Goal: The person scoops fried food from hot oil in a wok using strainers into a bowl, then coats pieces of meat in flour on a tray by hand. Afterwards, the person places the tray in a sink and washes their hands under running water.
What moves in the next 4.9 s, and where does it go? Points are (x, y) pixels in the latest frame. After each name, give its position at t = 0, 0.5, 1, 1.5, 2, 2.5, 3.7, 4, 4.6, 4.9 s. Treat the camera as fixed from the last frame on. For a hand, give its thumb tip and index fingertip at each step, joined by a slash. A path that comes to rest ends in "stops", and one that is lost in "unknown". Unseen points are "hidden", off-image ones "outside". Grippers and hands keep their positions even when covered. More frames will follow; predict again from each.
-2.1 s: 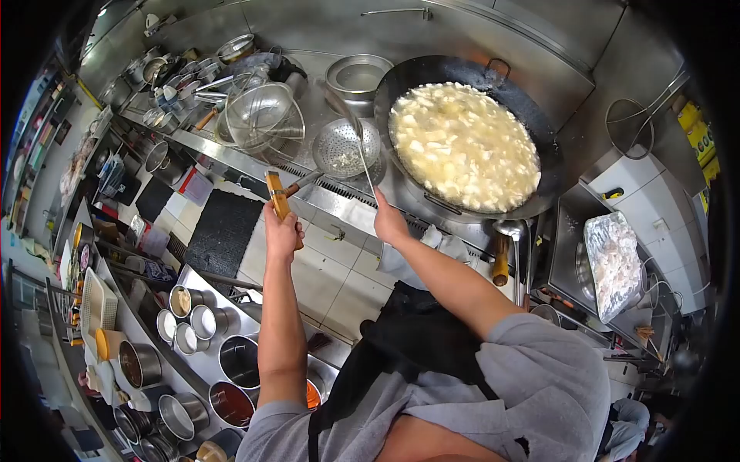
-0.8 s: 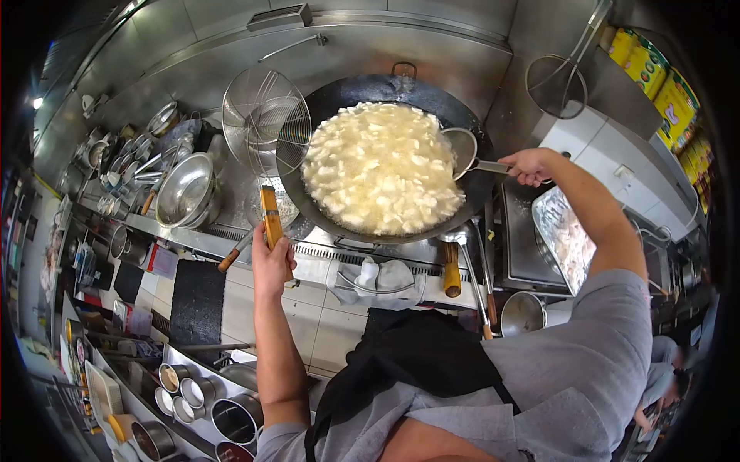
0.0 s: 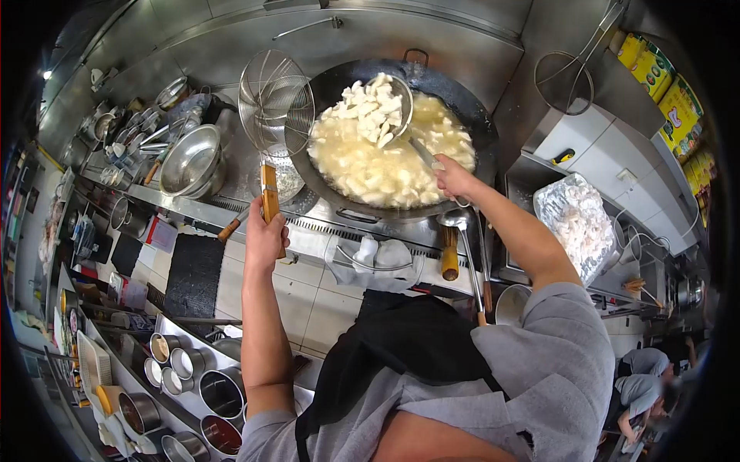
wire spider strainer with wooden handle: (276, 104) (267, 112) (193, 127) (164, 140) (274, 87) (332, 146) (373, 107) (368, 101) (239, 95) (157, 131)
fine mesh skimmer with metal handle: (382, 109) (394, 96) (311, 69) (244, 140) (452, 91) (437, 162) (377, 65) (384, 80) (257, 76) (160, 118)
scoop of pale fried meat pieces: hidden hidden hidden hidden hidden hidden (376, 110) (384, 106) (285, 87) (188, 119)
left hand: (283, 215)/(272, 198) (276, 219)/(266, 200) (224, 226)/(213, 211) (208, 234)/(194, 222) (266, 169)/(258, 147) (321, 199)/(327, 195) (377, 160)/(374, 157) (371, 153)/(369, 150) (254, 140)/(254, 138) (175, 165)/(174, 163)
right hand: (434, 172)/(430, 165) (462, 183)/(455, 164) (361, 187)/(367, 151) (293, 235)/(287, 205) (495, 165)/(494, 136) (459, 221)/(459, 218) (473, 149)/(451, 120) (452, 152)/(439, 129) (345, 117)/(322, 94) (226, 133)/(214, 119)

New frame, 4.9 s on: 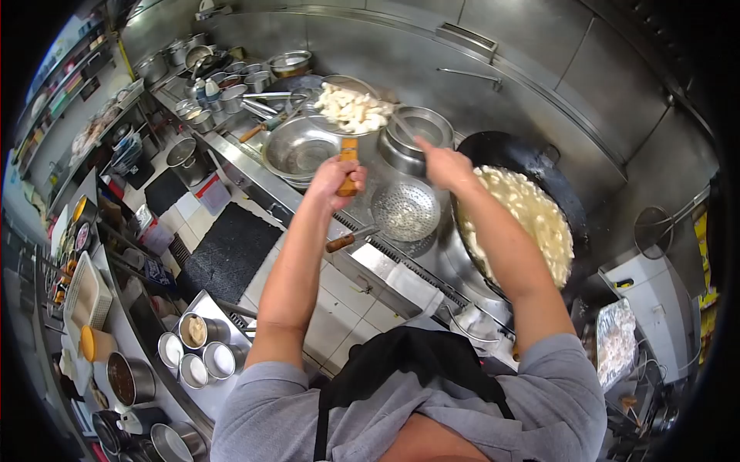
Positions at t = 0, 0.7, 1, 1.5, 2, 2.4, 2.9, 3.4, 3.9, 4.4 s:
wire spider strainer with wooden handle: (350, 107) (290, 116) (321, 86) (508, 133) (542, 149) (527, 193) (552, 241) (548, 219) stops
fine mesh skimmer with metal handle: (356, 95) (347, 84) (529, 88) (592, 245) (577, 255) (588, 260) (575, 233) (575, 185) (548, 211) (606, 183)
scoop of pale fried meat pieces: (353, 107) (311, 150) stops
scoop of pale fried meat pieces: hidden hidden hidden hidden hidden hidden (535, 233) (531, 214) (541, 207) (536, 207)
left hand: (358, 162)/(354, 159) (288, 190)/(277, 170) (312, 178)/(303, 150) (462, 195)/(462, 166) (489, 218)/(496, 183) (490, 247)/(486, 223) (535, 281)/(532, 282) (543, 248)/(544, 252) (538, 239)/(537, 241) (531, 257)/(529, 254)
right hand: (440, 166)/(422, 139) (381, 170)/(376, 142) (534, 199)/(539, 178) (609, 314)/(610, 284) (584, 316)/(582, 299) (588, 326)/(587, 306) (569, 305)/(572, 282) (578, 244)/(577, 220) (582, 276)/(570, 252) (600, 285)/(607, 259)

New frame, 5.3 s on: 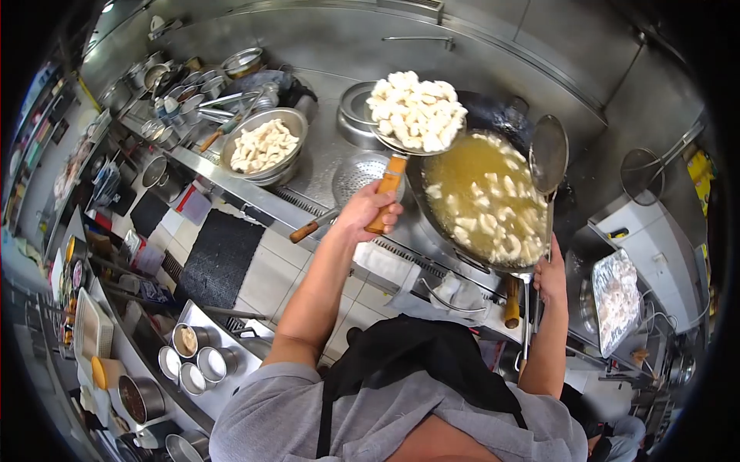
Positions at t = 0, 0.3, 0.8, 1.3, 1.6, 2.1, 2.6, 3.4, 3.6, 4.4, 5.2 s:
wire spider strainer with wooden handle: (414, 115) (284, 91) (254, 127) (258, 127) (286, 124) (275, 83) (289, 91) (499, 154) (506, 186) (549, 222) (548, 156)
fine mesh skimmer with metal handle: (548, 154) (551, 141) (492, 98) (510, 106) (506, 104) (524, 116) (540, 127) (543, 164) (554, 184) (578, 206) (596, 180)
scoop of pale fried meat pieces: (416, 111) (287, 90) (264, 143) stops
scoop of pale fried meat pieces: hidden hidden hidden hidden hidden hidden hidden hidden hidden (551, 222) (548, 156)
left hand: (396, 195)/(394, 188) (270, 162)/(269, 157) (249, 203)/(240, 181) (253, 202)/(243, 173) (270, 205)/(264, 170) (312, 187)/(289, 162) (331, 196)/(307, 173) (442, 189)/(443, 162) (451, 215)/(445, 194) (514, 252)/(511, 249) (525, 206)/(521, 200)
right hand: (540, 260)/(549, 235) (539, 251)/(550, 226) (506, 224)/(517, 198) (518, 231)/(528, 204) (514, 232)/(525, 207) unknown

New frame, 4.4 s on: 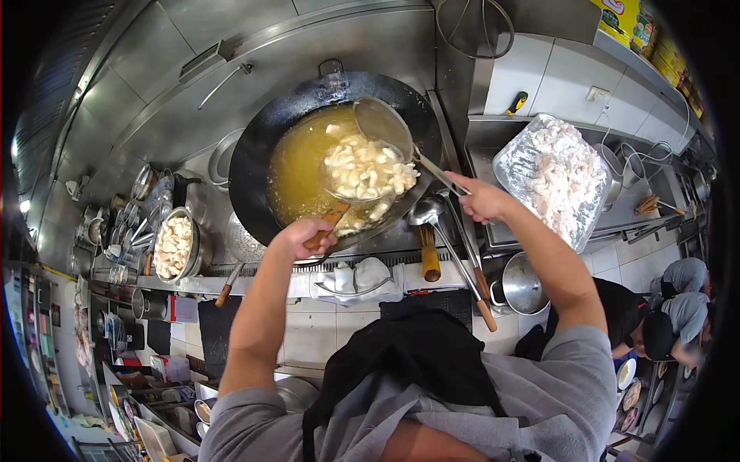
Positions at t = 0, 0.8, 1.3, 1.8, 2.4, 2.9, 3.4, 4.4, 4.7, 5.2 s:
wire spider strainer with wooden handle: (362, 170) (321, 114) (282, 146) (249, 159) (229, 153) (252, 170) (283, 168) (252, 167) (195, 196) (144, 249)
fine mesh skimmer with metal handle: (383, 129) (385, 85) (368, 170) (301, 213) (268, 203) (265, 123) (259, 129) (311, 95) (245, 135) (178, 228)
scoop of pale fried meat pieces: (365, 167) (322, 114) (287, 143) (257, 153) (237, 147) (262, 165) (295, 166) (263, 156) (203, 184) (151, 237)
left hand: (333, 228)/(336, 224) (323, 177)/(320, 174) (274, 220)/(277, 210) (241, 239)/(243, 230) (226, 234)/(227, 227) (261, 252)/(258, 243) (285, 244)/(284, 235) (261, 248)/(258, 238) (209, 266)/(208, 256) (159, 292)/(158, 287)
right hand: (465, 203)/(449, 174) (453, 169)/(444, 138) (462, 215)/(449, 189) (405, 242)/(392, 221) (349, 245)/(341, 229) (351, 219)/(348, 187) (351, 224)/(345, 191) (376, 198)/(379, 166) (322, 221)/(321, 189) (268, 283)/(247, 261)

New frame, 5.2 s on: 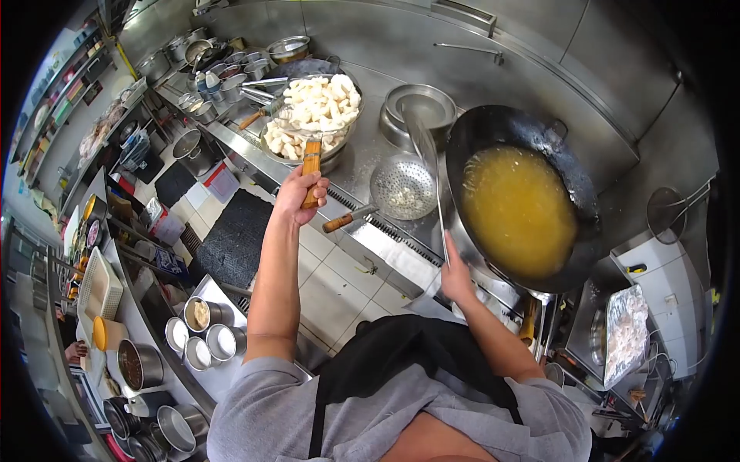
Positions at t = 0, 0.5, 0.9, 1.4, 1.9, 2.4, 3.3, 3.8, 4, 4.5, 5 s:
wire spider strainer with wooden handle: (318, 107) (272, 84) (315, 128) (304, 120) (302, 103) (269, 74) (414, 187) stops
fine mesh skimmer with metal handle: (421, 139) (391, 83) (354, 109) (356, 121) (347, 116) (355, 113) (426, 192) (441, 194) stops
scoop of pale fried meat pieces: (321, 103) (279, 85) (308, 126) stops
left hand: (319, 173)/(318, 165) (262, 153)/(260, 144) (295, 199)/(296, 174) (268, 179)/(276, 152) (269, 175)/(272, 146) (271, 171)/(256, 141) (366, 246)/(363, 239) (478, 373)/(483, 365) (494, 365)/(498, 351) (494, 370)/(498, 359) (652, 319)/(650, 301)
right hand: (449, 266)/(450, 231) (410, 186)/(414, 156) (355, 186)/(362, 159) (342, 191)/(355, 171) (345, 194)/(351, 171) (355, 189)/(361, 167) (430, 297)/(432, 276) (548, 411)/(543, 410) (540, 438)/(535, 439) (529, 454)/(525, 451) (652, 354)/(653, 352)

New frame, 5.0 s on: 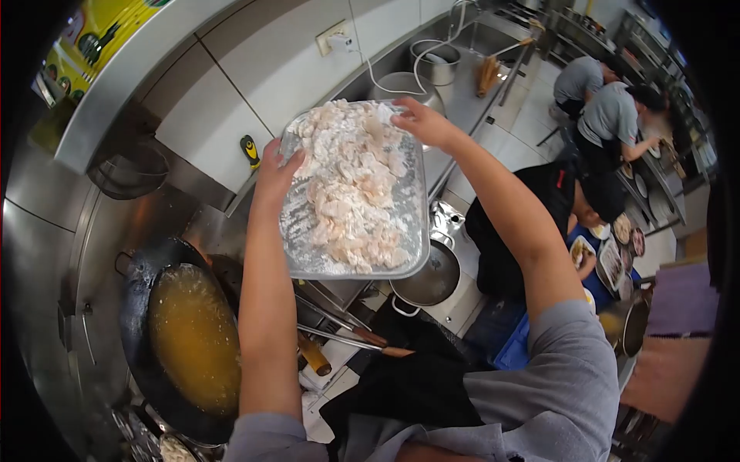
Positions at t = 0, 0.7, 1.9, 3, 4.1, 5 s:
handful of floured raw meat: (345, 129) (322, 121) (187, 275) (195, 340) stops
handful of floured raw meat: (353, 187) (353, 187) (353, 187) (353, 187) (338, 174) (291, 148)
left hand: (304, 152)/(280, 143) (331, 129)/(310, 115) (148, 294)/(150, 283) (141, 390)/(112, 365) (352, 192)/(308, 156) (286, 159)/(258, 135)
right hand: (392, 120)/(397, 106) (323, 125)/(320, 108) (155, 285)/(156, 273) (317, 193)/(295, 180) (318, 158)/(323, 140) (272, 136)/(272, 127)

